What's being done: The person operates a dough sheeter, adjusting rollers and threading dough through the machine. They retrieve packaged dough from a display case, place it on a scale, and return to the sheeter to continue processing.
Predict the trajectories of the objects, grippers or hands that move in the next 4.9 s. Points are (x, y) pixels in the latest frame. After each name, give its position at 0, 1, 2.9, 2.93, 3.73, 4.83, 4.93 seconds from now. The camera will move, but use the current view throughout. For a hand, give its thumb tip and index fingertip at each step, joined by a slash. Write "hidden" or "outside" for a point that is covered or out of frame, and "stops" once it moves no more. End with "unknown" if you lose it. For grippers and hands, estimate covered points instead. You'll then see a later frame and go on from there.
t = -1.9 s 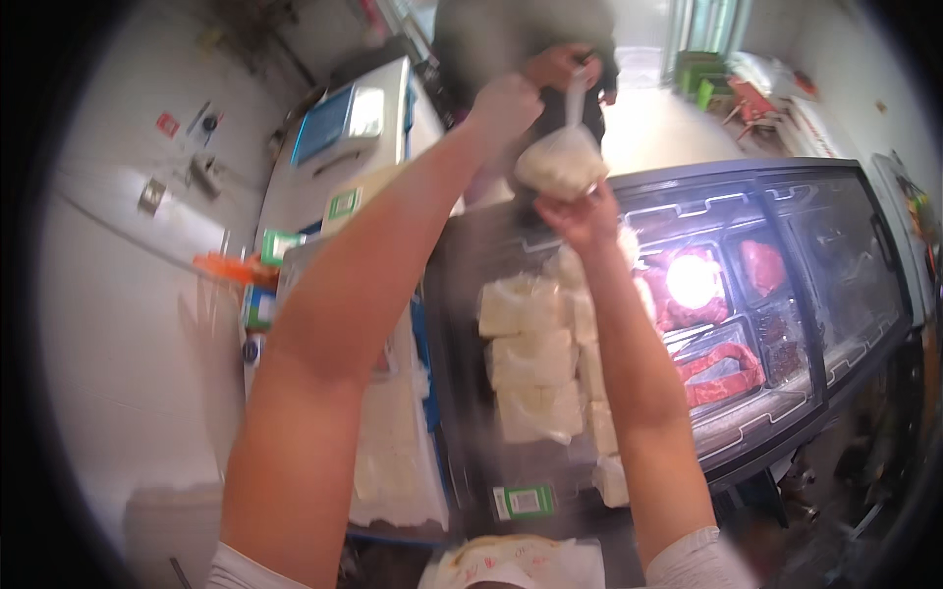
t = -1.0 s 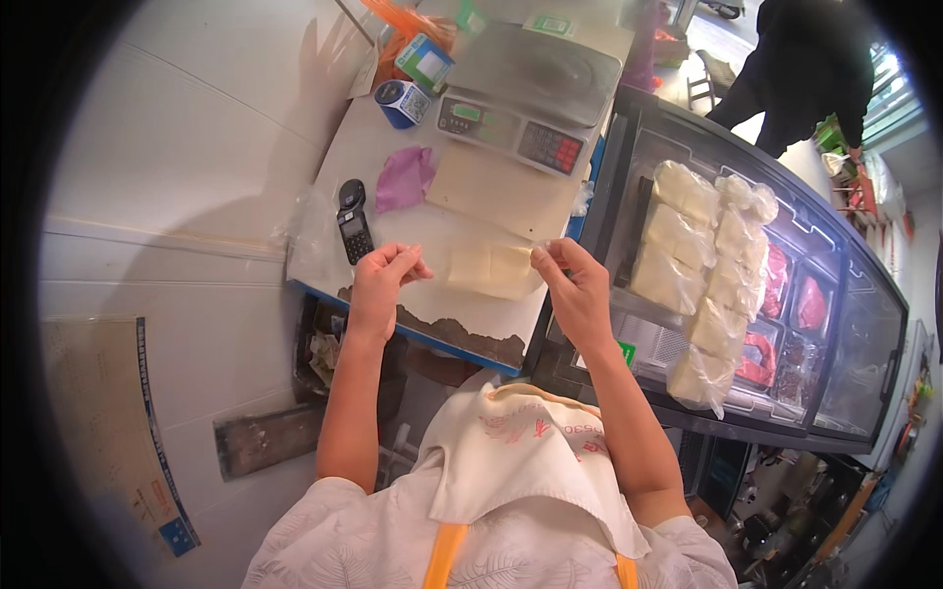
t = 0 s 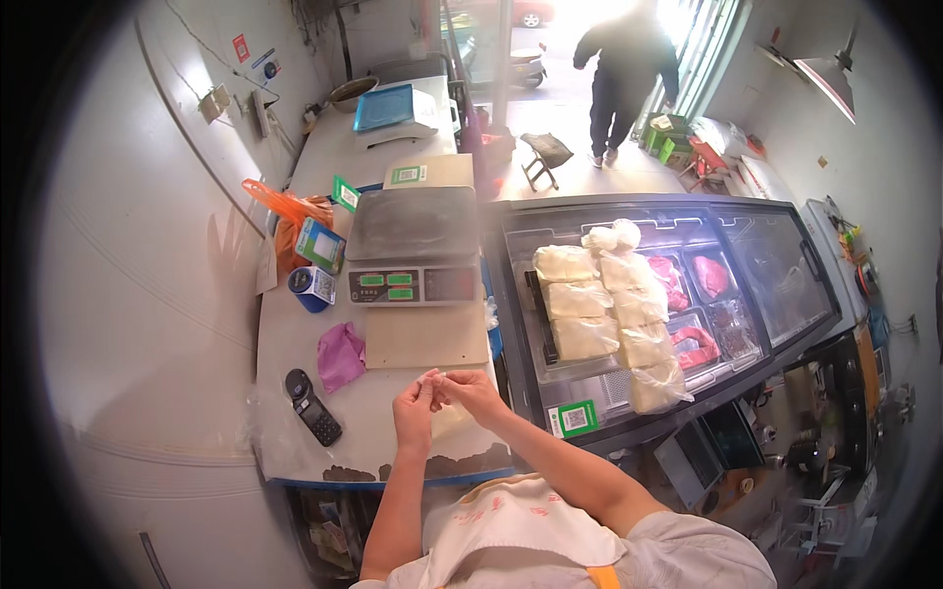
left hand: (432, 378)/(437, 372) (392, 379)/(395, 393) (670, 482)/(669, 487) (672, 488)/(670, 492) outside unknown
right hand: (437, 377)/(430, 386) (471, 413)/(471, 410) outside outside outside unknown

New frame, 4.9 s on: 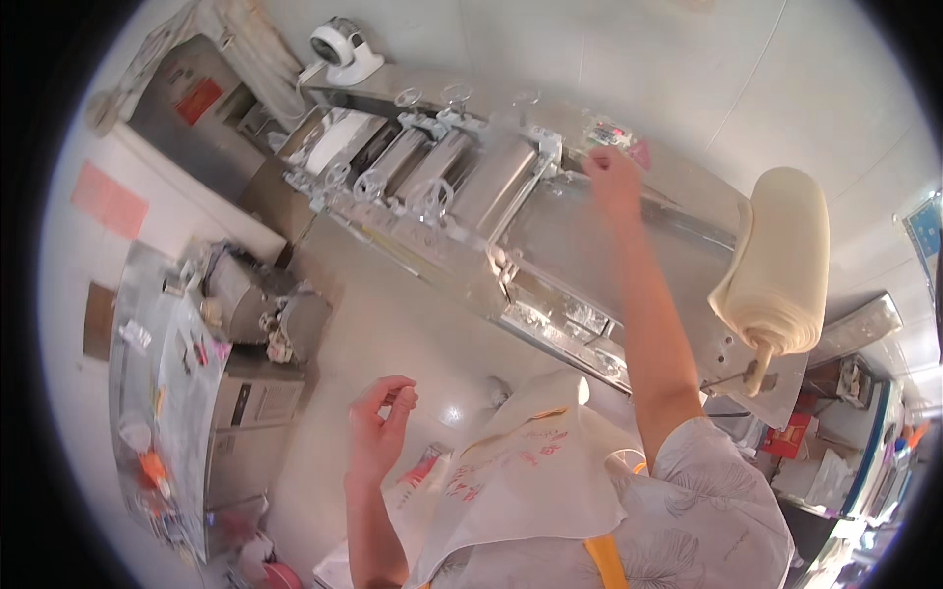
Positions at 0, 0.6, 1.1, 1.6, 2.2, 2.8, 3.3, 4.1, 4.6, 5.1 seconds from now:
pink triangle ruler: (639, 153) (638, 161) (568, 81) (519, 98) (517, 105) stops
left hand: (408, 392)/(410, 387) (441, 158)/(445, 153) (521, 126)/(493, 98) (529, 137)/(502, 98) (533, 140)/(498, 100) (535, 142)/(501, 101) (531, 144)/(499, 101) stops
right hand: (584, 163)/(591, 158) (631, 172)/(656, 173) (572, 96)/(565, 99) (515, 117)/(512, 122) (518, 121)/(512, 122) (530, 121)/(526, 117) stops

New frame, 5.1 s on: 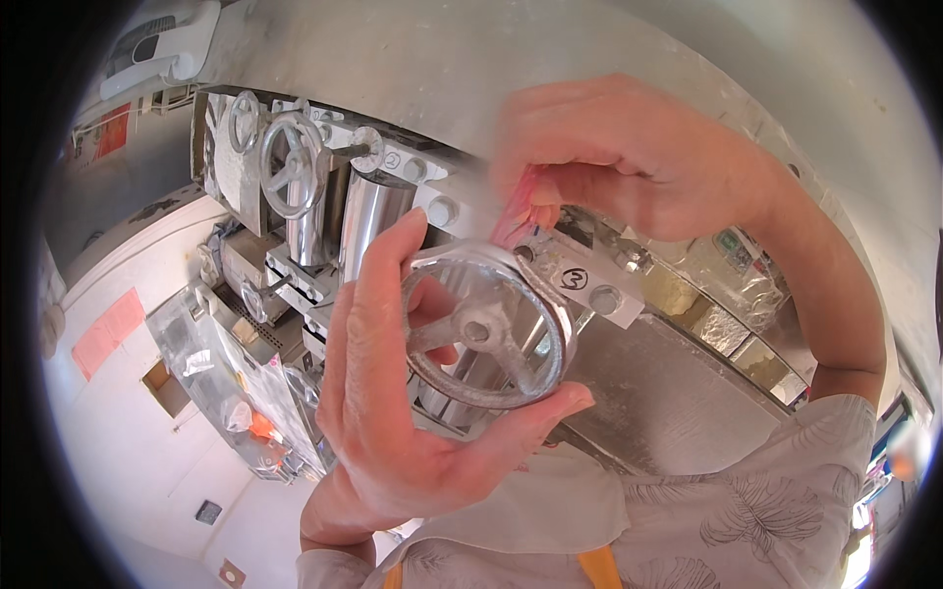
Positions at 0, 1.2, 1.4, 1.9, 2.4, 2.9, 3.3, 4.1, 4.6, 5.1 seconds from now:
pink triangle ruler: (517, 211) (523, 208) (518, 216) (517, 220) (523, 224) (519, 222) (514, 218) (498, 203) (479, 226) (481, 226)
metal handwheel: (477, 330) (486, 328) (482, 335) (483, 337) (490, 344) (485, 341) (480, 340) (466, 321) (440, 322) (449, 324)
left hand: (546, 400)/(407, 220) (559, 397)/(417, 216) (561, 399)/(418, 217) (565, 406)/(417, 218) (564, 413)/(417, 218) (556, 406)/(413, 213) (560, 403)/(405, 213) (555, 379)/(397, 212) (550, 374)/(347, 214) (564, 377)/(346, 216)
right hand: (544, 189)/(524, 198) (549, 187)/(534, 195) (548, 192)/(532, 198) (553, 194)/(532, 198) (561, 189)/(534, 201) (552, 190)/(528, 200) (544, 193)/(522, 202) (546, 194)/(524, 191) (550, 200)/(521, 196) (559, 202)/(526, 197)

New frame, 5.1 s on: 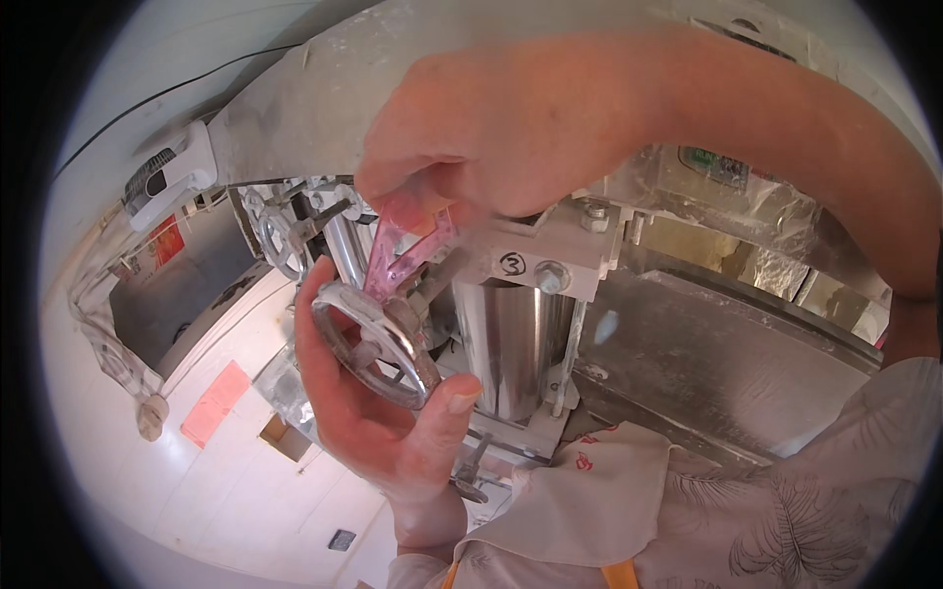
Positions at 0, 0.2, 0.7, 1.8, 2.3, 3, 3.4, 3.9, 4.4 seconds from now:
pink triangle ruler: (404, 249) (399, 249) (400, 252) (400, 255) (411, 261) (412, 256) (411, 253) (412, 251) (419, 75)
metal handwheel: (371, 346) (373, 346) (374, 349) (375, 351) (381, 363) (382, 355) (380, 355) (373, 346) (372, 337)
left hand: (481, 379)/(313, 276) (478, 382)/(314, 275) (488, 384)/(314, 278) (490, 381)/(317, 286) (512, 402)/(320, 291) (503, 369)/(337, 293) (500, 366)/(335, 293) (483, 360)/(337, 281) (385, 435)/(333, 405)
right hand: (471, 196)/(446, 203) (469, 199)/(445, 207) (467, 205)/(440, 207) (473, 206)/(444, 212) (476, 215)/(467, 218) (479, 219)/(463, 217) (461, 214)/(459, 213) (471, 206)/(460, 213) (467, 51)/(450, 38)

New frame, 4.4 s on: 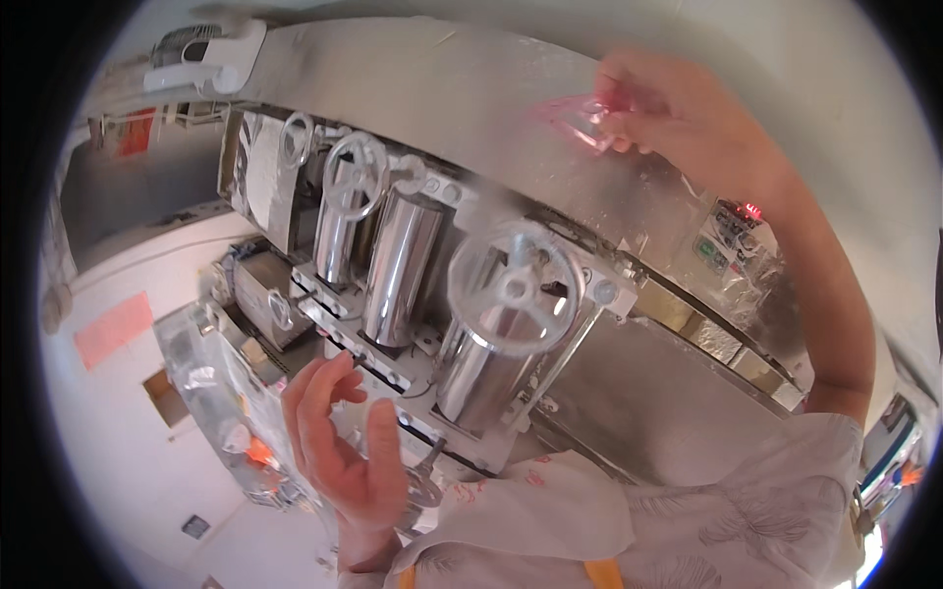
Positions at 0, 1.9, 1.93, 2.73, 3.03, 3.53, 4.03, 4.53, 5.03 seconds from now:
pink triangle ruler: (578, 121) (599, 161) (602, 159) (629, 145) stops
left hand: (388, 406)/(336, 361) (381, 424)/(380, 412) (380, 422)/(378, 410) (397, 485)/(391, 481) (491, 509)/(488, 503) (535, 512)/(537, 503) (523, 511)/(523, 502) (527, 474)/(531, 478) (533, 455)/(533, 457)
right hand: (610, 125)/(601, 109) (638, 146)/(631, 136) (639, 144)/(633, 133) (613, 474)/(619, 471) (621, 466)/(623, 462) (690, 374)/(700, 362) (723, 377)/(734, 364) (676, 459)/(674, 443) (715, 456)/(737, 425)

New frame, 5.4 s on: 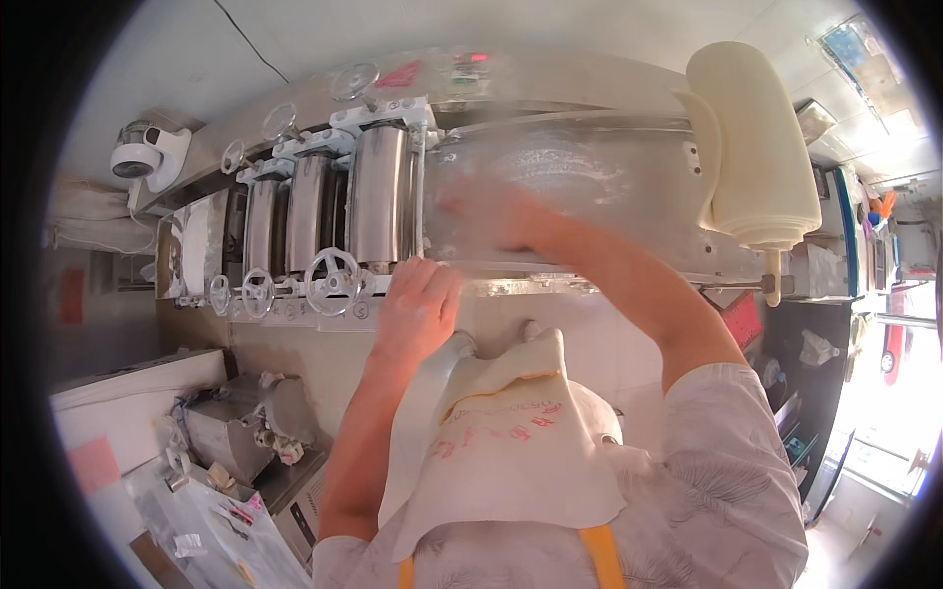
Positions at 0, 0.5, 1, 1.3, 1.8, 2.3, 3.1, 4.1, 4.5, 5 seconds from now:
large roll of dough sheet: (753, 144) (753, 144) (753, 144) (753, 144) (753, 144) (734, 136) (733, 132) (736, 140) (735, 142) (727, 142)
left hand: (446, 286)/(446, 288) (446, 285)/(446, 283) (452, 281)/(449, 282) (549, 210)/(538, 169) (586, 125)/(575, 109) (703, 111)/(676, 115) (590, 145)/(577, 150) (606, 189)/(590, 143) (543, 193)/(536, 146) (518, 183)/(499, 141)
right hand: (462, 235)/(448, 199) (487, 203)/(488, 163) (571, 209)/(565, 175) (571, 154)/(565, 138) (611, 223)/(621, 183) (739, 85)/(764, 68) (733, 74)/(757, 73) (729, 55)/(744, 72) (730, 55)/(735, 77) (748, 62)/(746, 82)

